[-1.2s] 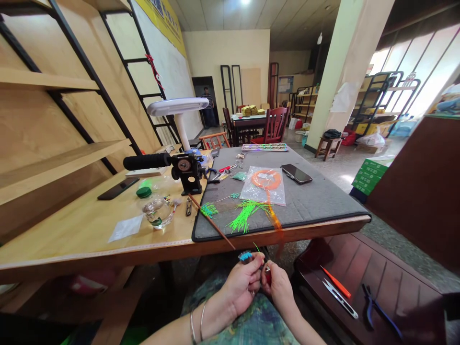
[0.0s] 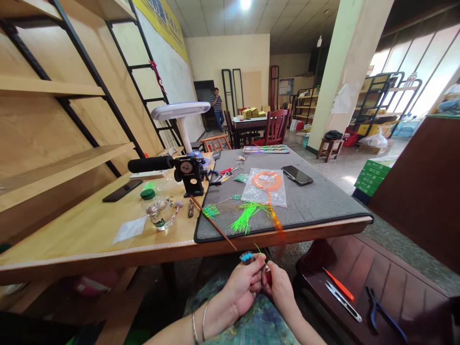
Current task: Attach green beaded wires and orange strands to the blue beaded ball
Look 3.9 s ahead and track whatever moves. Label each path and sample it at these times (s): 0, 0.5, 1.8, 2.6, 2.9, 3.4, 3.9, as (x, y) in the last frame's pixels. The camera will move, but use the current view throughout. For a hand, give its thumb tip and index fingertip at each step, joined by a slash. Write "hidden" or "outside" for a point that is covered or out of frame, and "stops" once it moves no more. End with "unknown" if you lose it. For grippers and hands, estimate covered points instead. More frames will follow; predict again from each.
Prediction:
red lighter: (268, 273) (268, 273) (295, 247) (297, 207) (302, 207) stops
left hand: (266, 256)/(261, 262) (266, 257)/(262, 262) (261, 259)/(261, 263) (262, 261)/(261, 267) (260, 260)/(258, 263) (261, 258)/(259, 260) (268, 266)/(265, 270)
right hand: (267, 258)/(266, 283) (263, 261)/(266, 282) (298, 241)/(290, 242) (295, 208)/(295, 203) (282, 248)/(280, 245) (268, 250)/(269, 257) (270, 280)/(273, 297)

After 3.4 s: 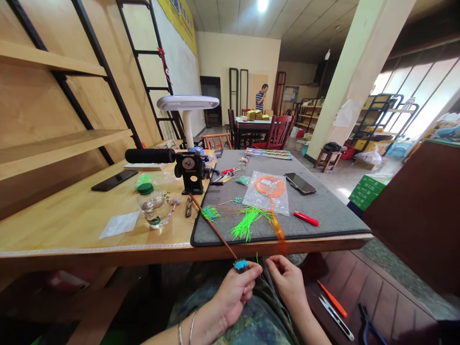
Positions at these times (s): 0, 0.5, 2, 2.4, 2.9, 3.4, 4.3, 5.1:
left hand: (261, 269)/(257, 270) (270, 279)/(266, 283) (271, 273)/(265, 280) (271, 273)/(265, 280) (264, 268)/(261, 272) (264, 269)/(261, 269) (265, 267)/(262, 266) (267, 267)/(262, 265)
right hand: (267, 260)/(267, 267) (269, 294)/(270, 312) (276, 266)/(274, 264) (276, 261)/(274, 263) (269, 277)/(270, 289) (262, 280)/(264, 292) (261, 278)/(265, 288) (261, 278)/(266, 287)

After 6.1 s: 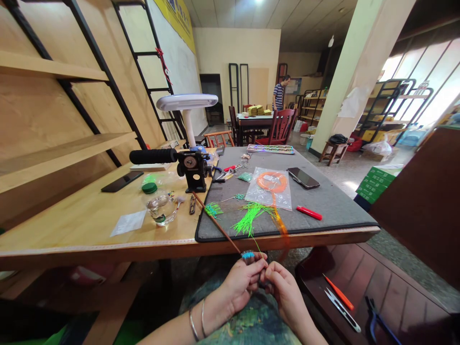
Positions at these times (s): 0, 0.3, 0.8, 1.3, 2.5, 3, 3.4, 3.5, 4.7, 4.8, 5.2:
silver thread snips: (343, 310) (343, 310) (343, 310) (343, 310) (343, 310) (338, 304) (333, 309) (312, 287) (276, 272) stops
left hand: (269, 260)/(264, 258) (269, 261)/(265, 258) (268, 259)/(264, 258) (269, 260)/(265, 258) (265, 261)/(262, 257) (273, 271)/(269, 271) (268, 264)/(269, 268) stops
right hand: (265, 272)/(269, 280) (265, 272)/(269, 280) (264, 271)/(269, 281) (264, 271)/(269, 281) (274, 286)/(271, 288) (347, 319)/(339, 314) (326, 299)/(327, 299) (311, 292)/(309, 286) (274, 279)/(271, 279) stops

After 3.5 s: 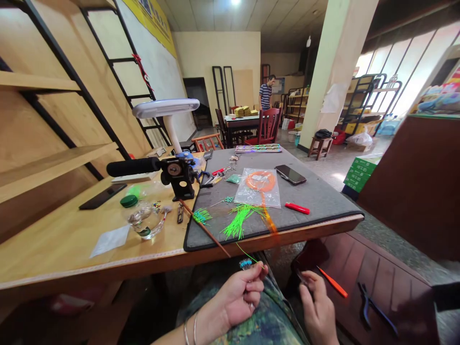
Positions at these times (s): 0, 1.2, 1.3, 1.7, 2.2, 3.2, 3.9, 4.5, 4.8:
blue beaded ball with green wire: (246, 264) (245, 264) (245, 264) (244, 264) (245, 264) (242, 263) (241, 262) (240, 256) (241, 256)
red lighter: (298, 208) (298, 208) (298, 208) (298, 208) (298, 208) (298, 208) (291, 203) (270, 275) (266, 277)
silver thread snips: (305, 281) (266, 272) (266, 272) (266, 271) (266, 272) (329, 286) (342, 300) stops
right hand: (305, 286)/(302, 280) (266, 278)/(264, 278) (266, 279)/(264, 279) (265, 278)/(264, 279) (266, 277)/(265, 281) (331, 288)/(329, 287) (294, 204)/(292, 206) (268, 255)/(264, 284) (265, 257)/(263, 284)

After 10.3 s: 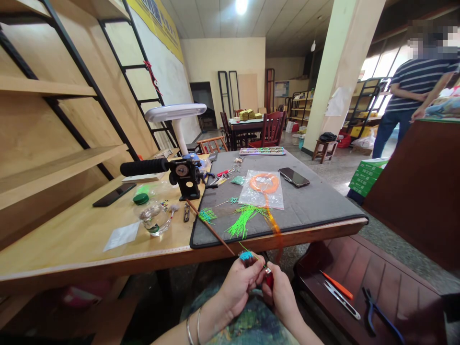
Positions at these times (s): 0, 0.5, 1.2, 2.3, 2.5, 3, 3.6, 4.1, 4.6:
red lighter: (269, 278) (269, 278) (269, 278) (271, 278) (276, 278) (279, 283) (276, 279) stops
right hand: (268, 261)/(269, 287) (268, 261)/(270, 287) (268, 261)/(269, 287) (271, 258)/(265, 282) (281, 258)/(265, 279) (281, 266)/(268, 278) (263, 276)/(265, 267) (264, 273)/(262, 270) (265, 274)/(264, 273)

